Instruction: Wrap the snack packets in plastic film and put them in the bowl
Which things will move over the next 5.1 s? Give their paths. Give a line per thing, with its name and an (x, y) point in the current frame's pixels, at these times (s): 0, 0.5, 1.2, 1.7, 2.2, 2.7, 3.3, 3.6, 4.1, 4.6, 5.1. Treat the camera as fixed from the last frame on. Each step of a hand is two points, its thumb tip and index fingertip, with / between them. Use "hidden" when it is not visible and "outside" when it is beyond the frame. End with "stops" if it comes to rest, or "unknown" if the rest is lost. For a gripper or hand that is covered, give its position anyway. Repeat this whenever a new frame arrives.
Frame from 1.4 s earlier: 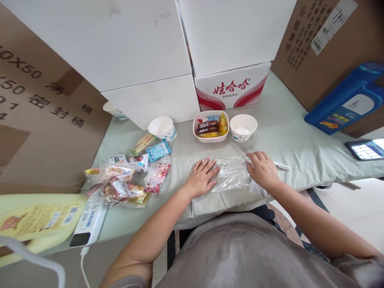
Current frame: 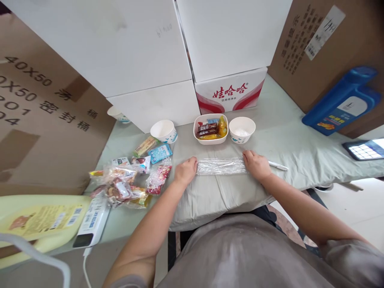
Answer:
clear plastic film sheet: (220, 166) (218, 163) (214, 161) (227, 190) (220, 166) (219, 168) (221, 171) (218, 169) (215, 164) (239, 130) (242, 131)
white pen: (275, 165) (275, 165) (275, 165) (275, 165) (275, 165) (275, 165) (275, 165) (275, 165) (275, 165) (266, 162) (258, 159)
left hand: (196, 163)/(195, 163) (195, 162)/(193, 162) (191, 159)/(189, 157) (228, 190)/(230, 180) (214, 180)/(223, 178) (213, 167)/(217, 163) (219, 173)/(221, 163) (213, 172)/(215, 155) (214, 166)/(214, 161) (212, 166)/(214, 164) (173, 172)/(168, 166)
right hand: (245, 156)/(245, 156) (236, 152)/(240, 153) (236, 156)/(236, 156) (235, 205)/(228, 205) (218, 161)/(216, 156) (217, 164)/(216, 154) (225, 182)/(223, 183) (219, 162)/(220, 162) (221, 165)/(217, 164) (235, 132)/(234, 132) (257, 168)/(255, 166)

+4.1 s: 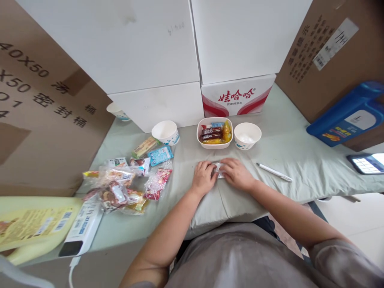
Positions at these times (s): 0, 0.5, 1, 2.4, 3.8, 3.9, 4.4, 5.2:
clear plastic film sheet: (218, 170) (244, 136) (248, 137) stops
clear plastic film sheet: (158, 181) (158, 181) (163, 176) (215, 185) (203, 190) (201, 187) (214, 188) (208, 187)
red snack packet: (158, 185) (158, 185) (163, 178) (214, 188) (213, 184) (213, 184) (213, 188) (214, 114)
white pen: (274, 172) (269, 170) (264, 167) (268, 175) stops
left hand: (216, 172)/(216, 167) (215, 171)/(217, 170) (174, 177)/(169, 170) (202, 186)/(199, 187) (199, 208)/(195, 212) (212, 206)/(213, 208) (210, 194)/(212, 182) (207, 121)/(211, 115)
right hand: (225, 171)/(220, 170) (241, 138)/(239, 138) (262, 177)/(259, 174) (224, 189)/(219, 183) (217, 200)/(220, 167) (218, 198)/(220, 167) (229, 198)/(230, 170) (229, 199)/(229, 172)

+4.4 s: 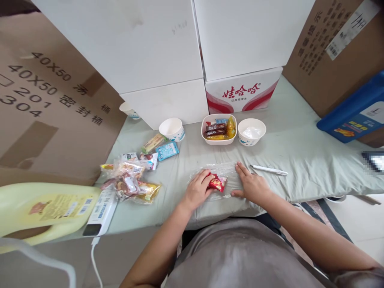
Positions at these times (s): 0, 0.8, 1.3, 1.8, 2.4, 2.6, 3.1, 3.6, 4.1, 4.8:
clear plastic film sheet: (217, 182) (211, 182) (213, 182) (216, 180) (225, 189) (235, 183) (223, 188) (216, 185) (217, 181) (214, 174)
red snack packet: (217, 182) (218, 110) (214, 120) stops
left hand: (213, 188)/(215, 177) (210, 118)/(214, 112) (224, 152)/(226, 150) (207, 186)/(208, 172) (227, 203)/(229, 185) (227, 207)/(233, 188) (214, 180)/(216, 166) (202, 215)/(204, 208) (192, 188)/(193, 189) (188, 166)/(187, 164)
right hand: (232, 193)/(234, 166) (232, 193)/(233, 168) (232, 193)/(233, 167) (237, 174)/(237, 166) (224, 173)/(224, 171) (238, 156)/(236, 152) (227, 182)/(225, 164) (243, 215)/(234, 205) (244, 182)/(241, 186) (239, 165)/(237, 165)

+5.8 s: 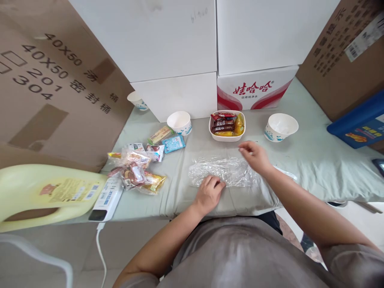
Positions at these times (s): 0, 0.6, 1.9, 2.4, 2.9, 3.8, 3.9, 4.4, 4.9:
clear plastic film sheet: (223, 172) (222, 179) (209, 174) (208, 173) (210, 173) (215, 190) (215, 190) (224, 190) (229, 178)
left hand: (221, 187)/(226, 184) (223, 189)/(226, 187) (223, 188)/(225, 188) (222, 188)/(225, 188) (223, 190)/(227, 189) (215, 177)/(209, 177) (215, 181)/(210, 179) (218, 193)/(214, 189) (215, 180)/(218, 176)
right hand: (240, 150)/(237, 149) (212, 172)/(210, 170) (216, 177)/(216, 176) (222, 173)/(220, 172) (219, 158)/(216, 159) (225, 181)/(226, 178) (229, 183)/(231, 180) (243, 185)/(244, 180) (240, 179)/(242, 176)

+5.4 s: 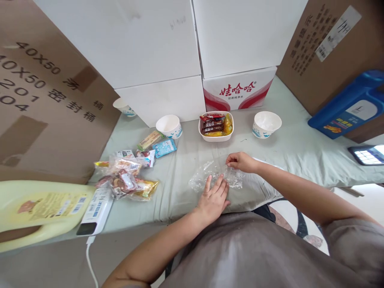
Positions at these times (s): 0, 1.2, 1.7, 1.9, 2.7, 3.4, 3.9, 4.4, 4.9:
clear plastic film sheet: (216, 177) (218, 174) (215, 172) (215, 172) (217, 174) (211, 173) (206, 174) stops
left hand: (229, 201)/(230, 186) (229, 202)/(231, 187) (229, 202)/(230, 187) (229, 202)/(230, 187) (229, 200)/(229, 188) (196, 164)/(193, 166) (183, 168)/(180, 165) (183, 163)/(180, 167) (184, 167)/(181, 170)
right hand: (227, 166)/(228, 166) (236, 168)/(236, 165) (231, 167)/(229, 163) (230, 168)/(229, 163) (236, 157)/(230, 158) (230, 178)/(225, 168) stops

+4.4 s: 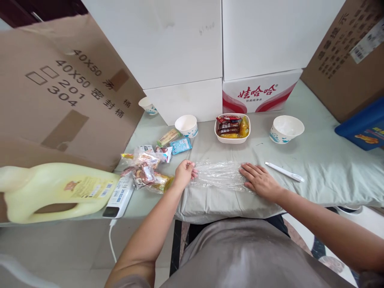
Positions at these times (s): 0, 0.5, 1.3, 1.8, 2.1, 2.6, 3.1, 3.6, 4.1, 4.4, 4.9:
clear plastic film sheet: (220, 176) (219, 176) (220, 177) (227, 179) (228, 178) (230, 179) (230, 180) (233, 180) (232, 173) (232, 173) (243, 187)
left hand: (197, 162)/(194, 165) (198, 166)/(195, 168) (193, 169)/(195, 170) (210, 189)/(212, 175) (200, 197)/(202, 181) (200, 188)/(197, 190) (197, 194)/(194, 196) (205, 193)/(210, 192) (203, 168)/(205, 168) (210, 171)/(211, 168) (238, 195)/(242, 183)
right hand: (245, 182)/(239, 171) (246, 183)/(240, 171) (247, 183)/(241, 171) (249, 184)/(242, 172) (257, 181)/(250, 173) (264, 194)/(256, 192) (264, 195)/(258, 193) (267, 196)/(260, 195) (259, 168)/(257, 169) (254, 168)/(254, 165) (259, 195)/(253, 184)

